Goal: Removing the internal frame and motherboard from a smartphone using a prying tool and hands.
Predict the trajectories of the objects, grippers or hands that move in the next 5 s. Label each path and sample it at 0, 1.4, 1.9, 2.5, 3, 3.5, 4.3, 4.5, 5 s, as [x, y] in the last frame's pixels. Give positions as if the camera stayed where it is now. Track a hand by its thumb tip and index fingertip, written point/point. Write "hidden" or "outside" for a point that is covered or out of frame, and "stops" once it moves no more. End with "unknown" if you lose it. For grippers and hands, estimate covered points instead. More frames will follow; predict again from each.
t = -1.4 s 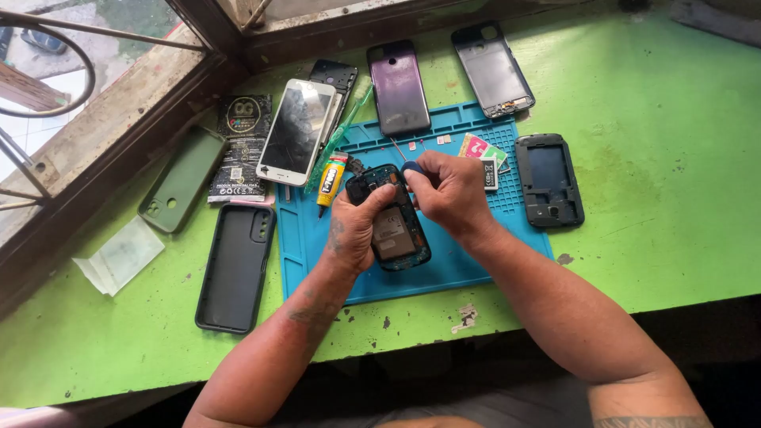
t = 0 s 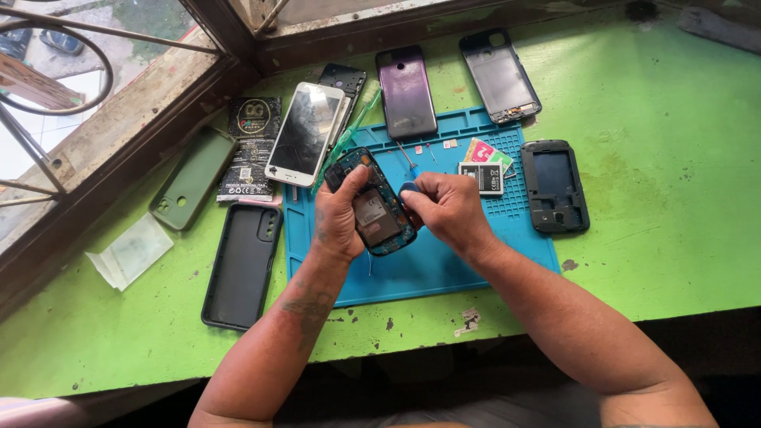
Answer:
black smartphone with exposed circuit board: [371, 203] [364, 197] [369, 200] [348, 190] [340, 184] [345, 183] [422, 213] [411, 236] [405, 241]
blue prying pick: [409, 190] [410, 190] [410, 190] [405, 197] [403, 199] [396, 207] [451, 161] [429, 184] [438, 168]
left hand: [365, 168]/[360, 171] [353, 159]/[350, 163] [359, 165]/[355, 165] [330, 148]/[329, 155] [316, 148]/[321, 154] [313, 149]/[321, 150] [399, 219]/[412, 189] [416, 214]/[419, 212] [426, 231]/[420, 226]
right hand: [405, 193]/[407, 208] [407, 193]/[406, 210] [404, 191]/[405, 208] [402, 199]/[402, 217] [403, 203]/[401, 218] [390, 214]/[387, 212] [443, 167]/[447, 178] [428, 191]/[430, 199] [439, 169]/[431, 184]

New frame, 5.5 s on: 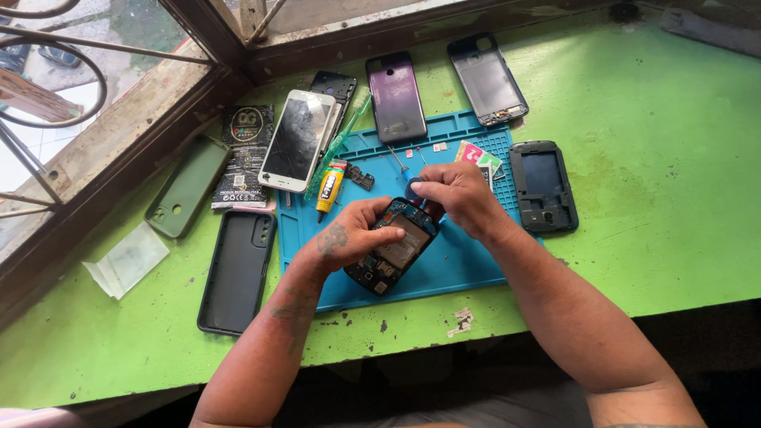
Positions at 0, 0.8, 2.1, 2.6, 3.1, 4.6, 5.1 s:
left hand: [416, 239]/[410, 236] [417, 235]/[413, 232] [412, 233]/[412, 227] [415, 230]/[414, 227] [415, 234]/[412, 231] [406, 219]/[416, 211] [406, 218]/[414, 212]

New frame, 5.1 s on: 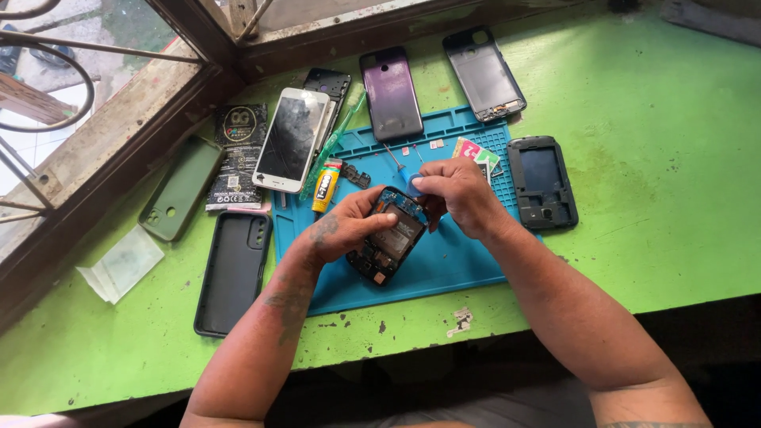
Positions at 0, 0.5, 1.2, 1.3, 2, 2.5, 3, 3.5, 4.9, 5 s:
black smartphone with exposed circuit board: [388, 235] [384, 226] [382, 220] [381, 218] [379, 209] [375, 202] [372, 200] [371, 199] [353, 186] [354, 186]
blue prying pick: [416, 183] [419, 180] [421, 173] [420, 171] [415, 173] [407, 180] [405, 185] [404, 187] [397, 201] [397, 201]
left hand: [403, 218]/[411, 211] [393, 206]/[396, 202] [385, 195]/[389, 188] [382, 192]/[386, 184] [373, 184]/[376, 172] [369, 178]/[371, 165] [362, 174]/[362, 166] [359, 173]/[363, 164] [330, 162]/[332, 152] [330, 161]/[333, 150]
right hand: [415, 182]/[422, 202] [419, 178]/[421, 199] [422, 170]/[416, 191] [422, 169]/[416, 189] [412, 174]/[406, 192] [407, 181]/[403, 200] [402, 186]/[401, 207] [403, 189]/[404, 210] [398, 203]/[399, 223] [399, 202]/[400, 222]

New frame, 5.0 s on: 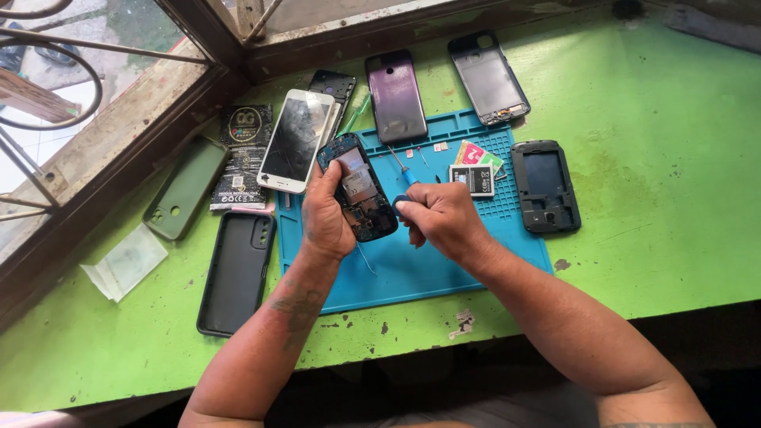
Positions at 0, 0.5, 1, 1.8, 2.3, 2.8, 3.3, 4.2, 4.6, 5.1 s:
black smartphone with exposed circuit board: [358, 188] [358, 190] [361, 194] [369, 202] [354, 192] [356, 191] [355, 191] [363, 190] [372, 176] [363, 182]
blue prying pick: [401, 203] [400, 205] [398, 205] [404, 198] [398, 215] [397, 215] [399, 208] [401, 197] [408, 184] hidden
left hand: [334, 163]/[337, 152] [335, 165]/[330, 152] [362, 170]/[351, 160] [372, 175]/[356, 165] [346, 164]/[337, 165] [342, 161]/[339, 164] [339, 162]/[329, 149] [345, 165]/[314, 148] [386, 180]/[331, 140] [395, 191]/[321, 146]
right hand: [403, 204]/[404, 224] [403, 206]/[411, 223] [400, 207]/[403, 225] [404, 201]/[407, 221] [405, 218]/[409, 234] [407, 219]/[408, 234] [398, 205]/[409, 221] [401, 197]/[392, 198] [412, 183]/[406, 185] [401, 193]/[394, 194]

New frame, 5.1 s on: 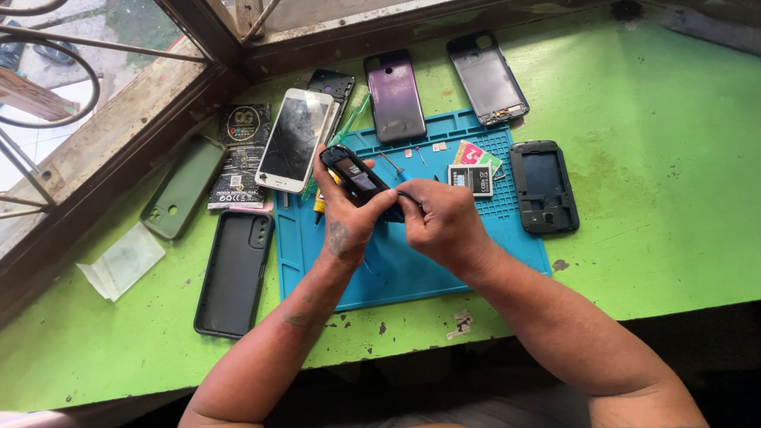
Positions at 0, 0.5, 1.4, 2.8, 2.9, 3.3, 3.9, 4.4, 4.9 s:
black smartphone with exposed circuit board: [361, 183] [353, 184] [338, 178] stops
left hand: [393, 192]/[319, 146] [380, 192]/[314, 153] [351, 177]/[305, 153] [349, 179]/[307, 155] [349, 179]/[308, 154] [344, 179]/[305, 153] [343, 182]/[315, 147] [341, 188]/[317, 141] [342, 190]/[320, 141]
right hand: [399, 193]/[393, 195] [388, 199]/[383, 198] [399, 198]/[387, 189] [388, 203]/[391, 198] [387, 205]/[388, 200] [391, 205]/[389, 200] stops

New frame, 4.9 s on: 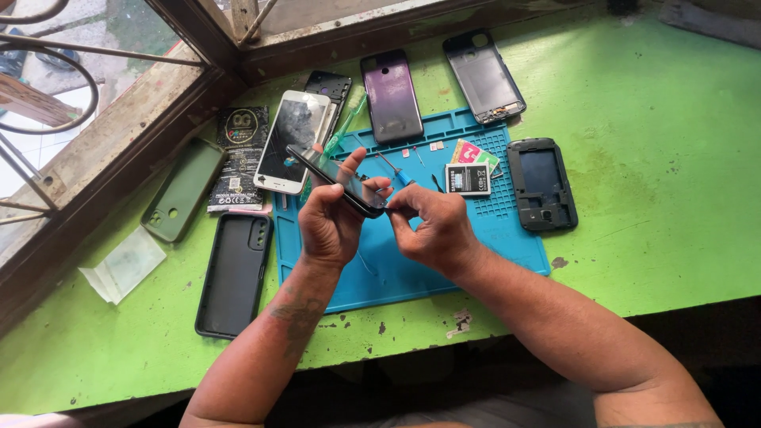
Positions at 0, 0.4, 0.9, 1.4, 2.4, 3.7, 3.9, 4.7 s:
black smartphone with exposed circuit board: [338, 181] [338, 180] [339, 179] [351, 180] [370, 177] [383, 180] [387, 183] [388, 186]
blue prying pick: [391, 210] [392, 207] [388, 217] [396, 214] [402, 192] [416, 174] [422, 168] [424, 166]
left hand: [341, 191]/[318, 142] [344, 195]/[334, 146] [360, 201]/[334, 148] [362, 202]/[326, 144] [389, 212]/[320, 135] [396, 224]/[334, 141] [395, 227]/[338, 141] [393, 230]/[344, 141]
right hand: [392, 206]/[389, 208] [392, 204]/[391, 207] [386, 217]/[385, 218] [404, 214]/[399, 210] [402, 193]/[406, 190] [415, 174]/[415, 189] [421, 167]/[418, 181] [427, 166]/[422, 182]

